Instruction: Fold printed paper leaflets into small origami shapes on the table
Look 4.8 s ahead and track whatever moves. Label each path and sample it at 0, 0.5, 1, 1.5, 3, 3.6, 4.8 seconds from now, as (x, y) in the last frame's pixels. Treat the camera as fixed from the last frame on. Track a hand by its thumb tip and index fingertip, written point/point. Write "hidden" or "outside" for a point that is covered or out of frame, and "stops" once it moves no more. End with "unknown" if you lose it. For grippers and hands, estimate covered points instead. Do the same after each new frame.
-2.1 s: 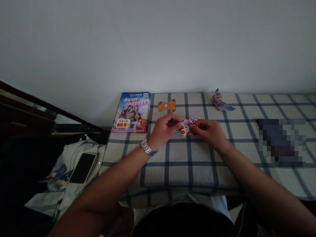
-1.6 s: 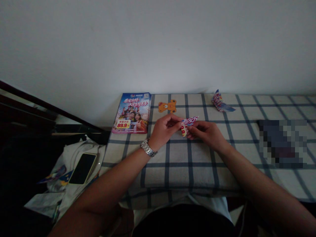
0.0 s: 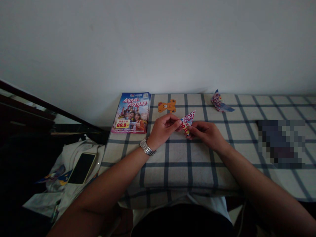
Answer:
right hand: (189, 128)/(188, 134) (190, 126)/(187, 132) (190, 126)/(190, 131) (188, 130)/(186, 131) (187, 130)/(186, 132) (188, 128)/(186, 132) (190, 125)/(191, 127)

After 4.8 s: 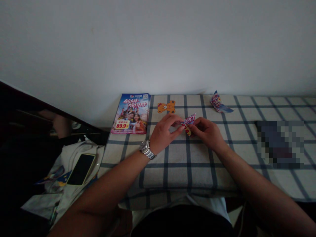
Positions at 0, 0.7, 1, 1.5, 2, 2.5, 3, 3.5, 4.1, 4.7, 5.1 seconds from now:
left hand: (184, 127)/(184, 123) (188, 132)/(185, 125) (188, 131)/(185, 123) (189, 133)/(187, 119) (186, 129)/(186, 119) (182, 126)/(185, 120) (182, 126)/(186, 119) (182, 125)/(186, 121) (186, 130)/(183, 122) (186, 129)/(180, 124) (183, 124)/(178, 120)
right hand: (189, 126)/(191, 128) (188, 128)/(187, 128) (189, 129)/(188, 125) (188, 129)/(187, 122) (190, 128)/(188, 122) (192, 126)/(188, 121) (193, 124)/(188, 120) (192, 125)/(188, 123) (189, 129)/(185, 123) (185, 132)/(185, 130) (188, 128)/(187, 126)

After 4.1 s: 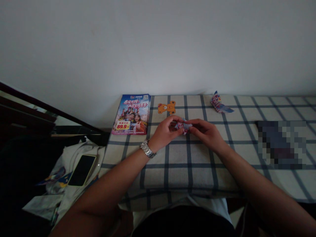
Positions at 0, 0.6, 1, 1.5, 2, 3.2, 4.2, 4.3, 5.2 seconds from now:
small folded printed paper leaflet: (184, 127) (184, 125) (186, 124) (185, 125) (186, 127) (184, 134) (184, 137) (184, 137) (186, 131)
left hand: (186, 130)/(183, 123) (186, 129)/(181, 125) (183, 124)/(179, 120) (183, 124)/(180, 127) (185, 127)/(183, 126) (186, 127)/(183, 128) stops
right hand: (189, 129)/(186, 124) (186, 133)/(185, 130) (189, 128)/(187, 126) (190, 127)/(187, 125) (189, 128)/(186, 127) (187, 130)/(187, 135) (187, 132)/(187, 138) (187, 131)/(187, 138) (189, 127)/(186, 129)

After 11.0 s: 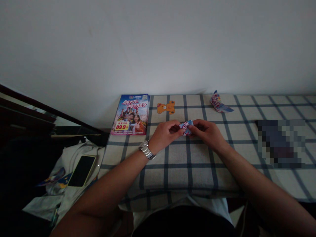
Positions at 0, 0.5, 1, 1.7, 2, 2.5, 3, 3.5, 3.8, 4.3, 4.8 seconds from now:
left hand: (186, 131)/(183, 132) (184, 127)/(184, 125) (182, 128)/(182, 128) (184, 129)/(185, 128) (184, 129)/(185, 129) (181, 125)/(180, 124) (176, 122)/(179, 121) (175, 125)/(178, 125) (178, 129)/(178, 126) (179, 129)/(180, 126) (178, 130)/(176, 126)
right hand: (189, 128)/(187, 128) (188, 129)/(186, 128) (188, 128)/(188, 127) (188, 129)/(188, 129) (188, 130)/(188, 130) (191, 126)/(191, 125) (192, 124)/(192, 121) (194, 126)/(189, 126) (192, 129)/(189, 126) (191, 130)/(186, 125) (193, 128)/(191, 125)

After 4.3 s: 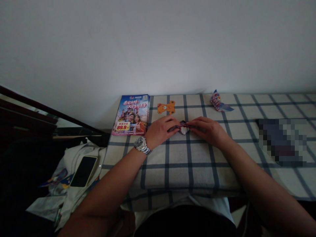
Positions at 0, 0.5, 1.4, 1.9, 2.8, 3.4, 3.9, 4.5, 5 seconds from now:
left hand: (179, 129)/(180, 126) (178, 129)/(177, 126) (181, 134)/(182, 132) (181, 135)/(181, 132) (182, 130)/(180, 125) (182, 131)/(181, 127) (182, 131)/(181, 128) (182, 131)/(183, 128) (184, 132)/(184, 131)
right hand: (191, 130)/(186, 125) (193, 128)/(191, 125) (191, 130)/(189, 128) (189, 134)/(186, 132) (191, 130)/(190, 126) stops

